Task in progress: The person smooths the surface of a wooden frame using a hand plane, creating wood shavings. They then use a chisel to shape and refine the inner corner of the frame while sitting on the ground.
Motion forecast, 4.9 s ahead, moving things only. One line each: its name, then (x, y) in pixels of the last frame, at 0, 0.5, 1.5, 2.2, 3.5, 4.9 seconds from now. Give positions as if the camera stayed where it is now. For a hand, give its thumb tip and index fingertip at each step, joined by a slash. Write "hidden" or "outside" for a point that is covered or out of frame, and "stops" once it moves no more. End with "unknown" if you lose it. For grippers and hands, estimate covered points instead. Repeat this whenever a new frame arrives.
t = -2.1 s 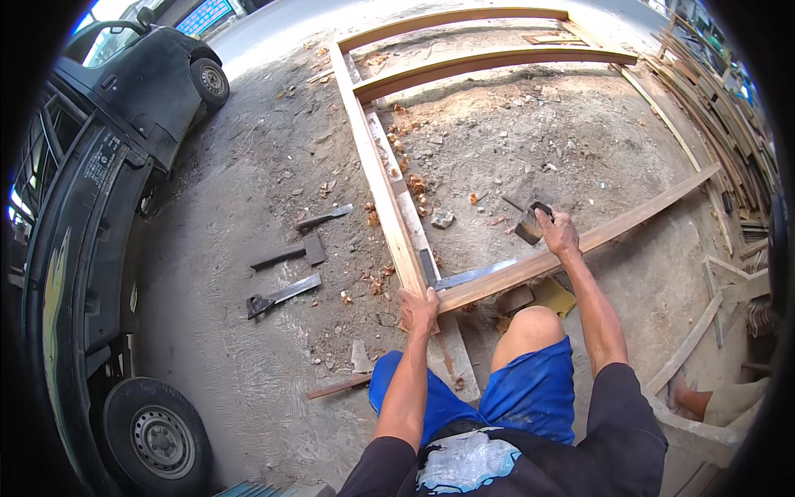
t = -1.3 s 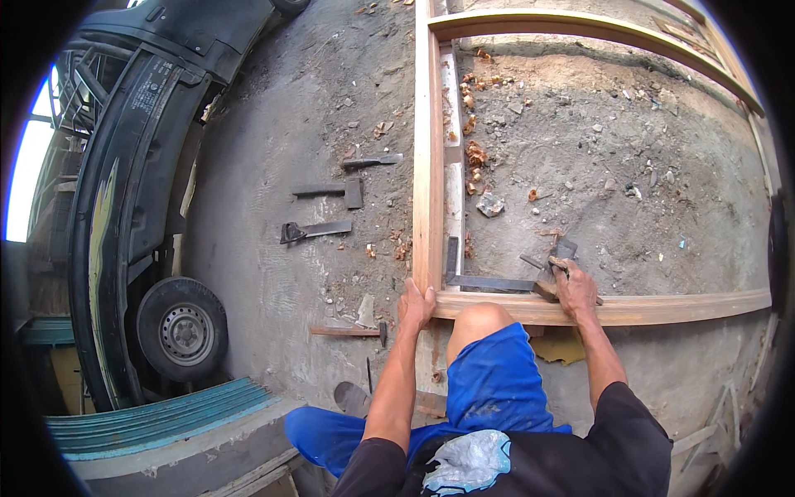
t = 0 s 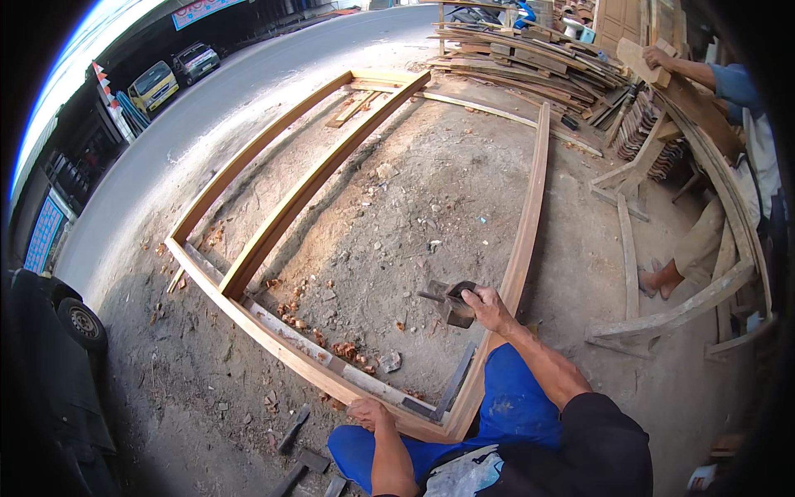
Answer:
wooden hand plane: (452, 303) (378, 332) (217, 390) (277, 373) (373, 411) (245, 336)
left hand: (352, 401)/(364, 403) (355, 397)/(359, 405) (370, 403)/(374, 407) (351, 404)/(356, 410) (357, 385)/(317, 388) (234, 318)/(222, 321)
right hand: (463, 296)/(457, 295) (418, 335)/(385, 329) (225, 382)/(227, 395) (284, 370)/(288, 381) (389, 423)/(369, 390) (260, 342)/(236, 319)

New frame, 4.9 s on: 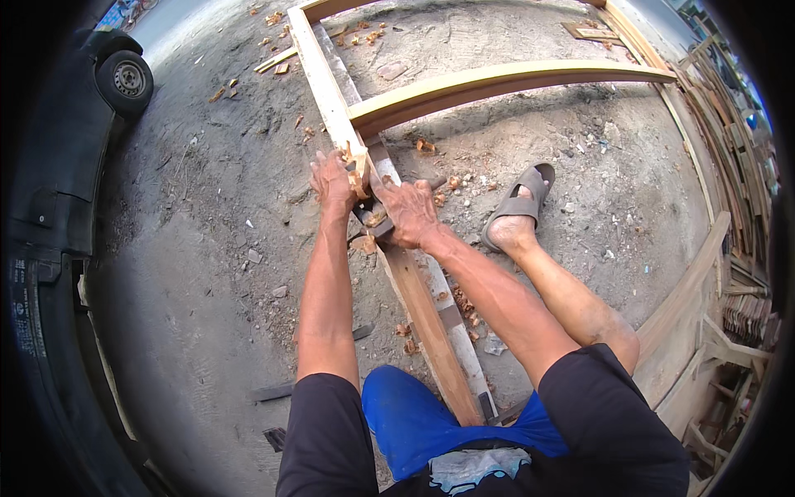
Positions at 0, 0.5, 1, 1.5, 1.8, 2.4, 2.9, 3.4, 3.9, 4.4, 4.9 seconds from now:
wooden hand plane: (368, 199) (441, 353) (418, 269) (401, 236) (371, 218) (495, 381) (520, 353) (498, 348) (495, 352) (498, 353) (510, 351)
left hand: (364, 163)/(341, 153) (448, 319)/(432, 290) (427, 231)/(401, 208) (408, 193)/(385, 169) (370, 184)/(343, 167) (376, 368)/(365, 364) (452, 354)/(416, 342) (453, 353)/(418, 339) (426, 331)/(403, 319) (443, 326)/(423, 292) (394, 311)/(368, 277)
right hand: (390, 227)/(376, 176) (436, 382)/(451, 350) (430, 294)/(432, 249) (395, 261)/(415, 210) (397, 239)/(386, 201) (501, 382)/(499, 349) (534, 342)/(518, 351) (506, 343)/(498, 346) (501, 348)/(492, 348) (501, 354)/(494, 351) (510, 359)/(508, 339)

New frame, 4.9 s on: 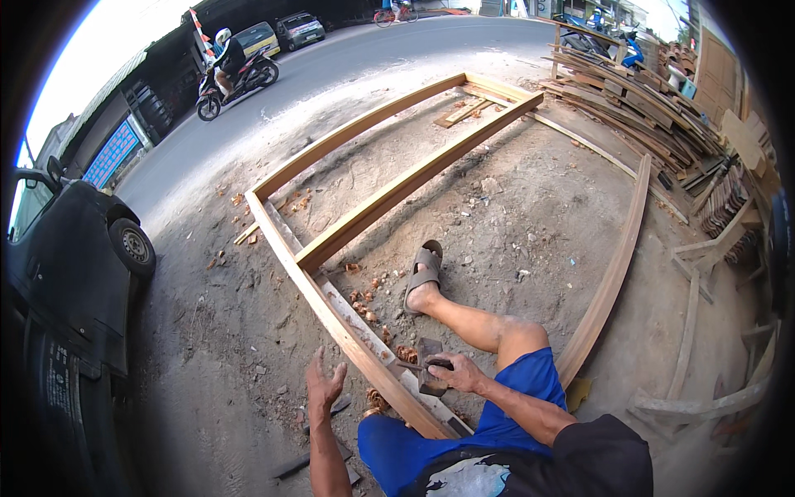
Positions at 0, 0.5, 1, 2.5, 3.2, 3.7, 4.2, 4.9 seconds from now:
wooden hand plane: (432, 367) (457, 370) (404, 415) (308, 283) (371, 405) (353, 430) (341, 436) (356, 436)
hammer with wooden handle: hidden hidden outside outside outside outside outside (451, 391)
left hand: (342, 363)/(324, 350) (423, 418)/(406, 393) (435, 433)/(386, 407) (325, 294)/(295, 278) outside outside outside (346, 433)/(350, 445)
right hand: (431, 370)/(430, 361) (467, 371)/(467, 363) (428, 424)/(398, 394) (321, 295)/(304, 270) (379, 408)/(368, 396) (360, 430)/(357, 427) (341, 449)/(351, 444) (431, 387)/(430, 382)

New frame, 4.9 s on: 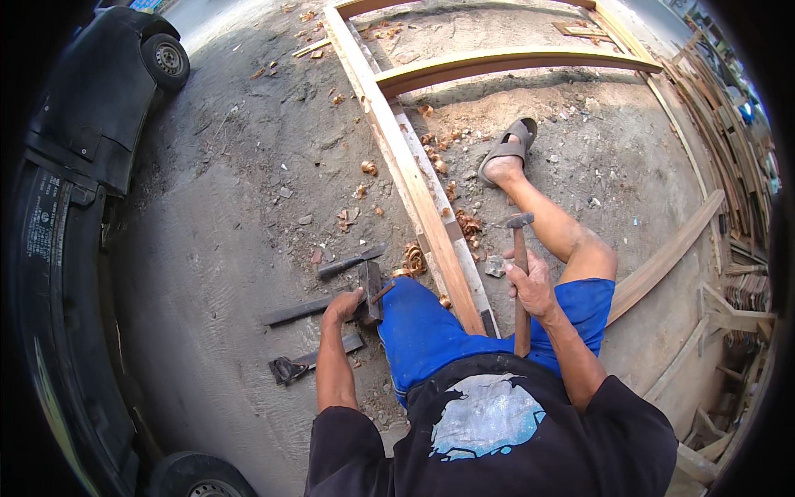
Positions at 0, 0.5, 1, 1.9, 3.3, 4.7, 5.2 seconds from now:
wooden hand plane: (369, 293) (375, 306) (335, 283) (356, 287) (390, 145) (371, 75) (438, 267)
hammer with wooden handle: (522, 281) (469, 280) (429, 282) (394, 293) (358, 203) stops
left hand: (360, 287)/(357, 302) (364, 305)/(369, 312) (332, 286)/(348, 277) (354, 288)/(373, 285) (421, 166)/(381, 128) (385, 83)/(355, 69) (464, 296)/(421, 245)
right hand: (506, 268)/(502, 261) (463, 301)/(459, 285) (425, 296)/(422, 271) (401, 303)/(403, 291) (411, 165)/(402, 122) (382, 87)/(373, 70) (447, 277)/(440, 232)

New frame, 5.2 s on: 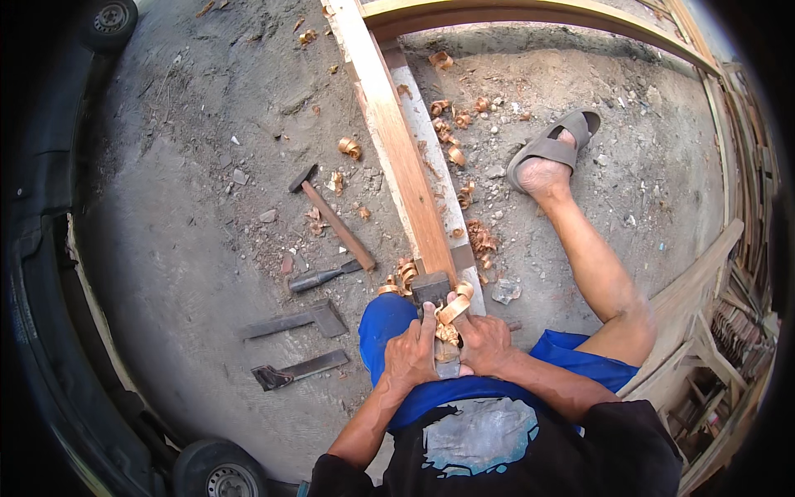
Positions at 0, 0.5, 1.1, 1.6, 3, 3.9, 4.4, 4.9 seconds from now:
wooden hand plane: (440, 326) (411, 209) (412, 194) (409, 210) (580, 217) (463, 35) (379, 94) (379, 114)
left hand: (467, 362)/(421, 290) (453, 255)/(389, 181) (448, 240)/(383, 164) (443, 259)/(385, 180) (422, 222)/(385, 217) (354, 99)/(355, 102) (387, 53)/(376, 26) (389, 68)/(370, 44)
right hand: (450, 334)/(449, 282) (438, 235)/(429, 194) (439, 222)/(424, 156) (434, 243)/(422, 172) (610, 231)/(587, 197) (429, 89)/(485, 32) (362, 124)/(397, 66) (364, 135)/(390, 93)

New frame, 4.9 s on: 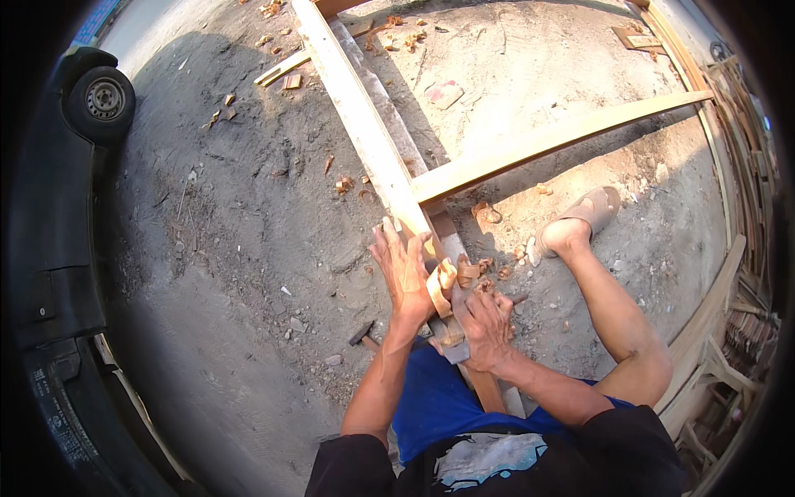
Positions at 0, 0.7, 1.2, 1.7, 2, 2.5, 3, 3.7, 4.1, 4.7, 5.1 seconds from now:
wooden hand plane: (442, 313) (434, 276) (360, 148) (430, 275) (368, 143) (372, 157) (415, 273) (426, 276) (476, 131) (459, 329) (385, 192)
left hand: (441, 254)/(419, 225) (436, 224)/(412, 200) (371, 113)/(346, 101) (438, 221)/(419, 192) (375, 104)/(350, 92) (383, 118)/(357, 101) (413, 210)/(392, 188) (429, 212)/(406, 190) (357, 124)/(318, 131) (452, 266)/(412, 239) (352, 137)/(316, 124)
right hand: (433, 333)/(449, 290) (428, 305)/(443, 262) (375, 192)/(383, 135) (434, 294)/(447, 251) (383, 178)/(387, 124) (375, 198)/(395, 137) (405, 295)/(425, 240) (433, 289)/(440, 252) (461, 150)/(497, 110) (468, 336)/(473, 290) (418, 214)/(420, 174)

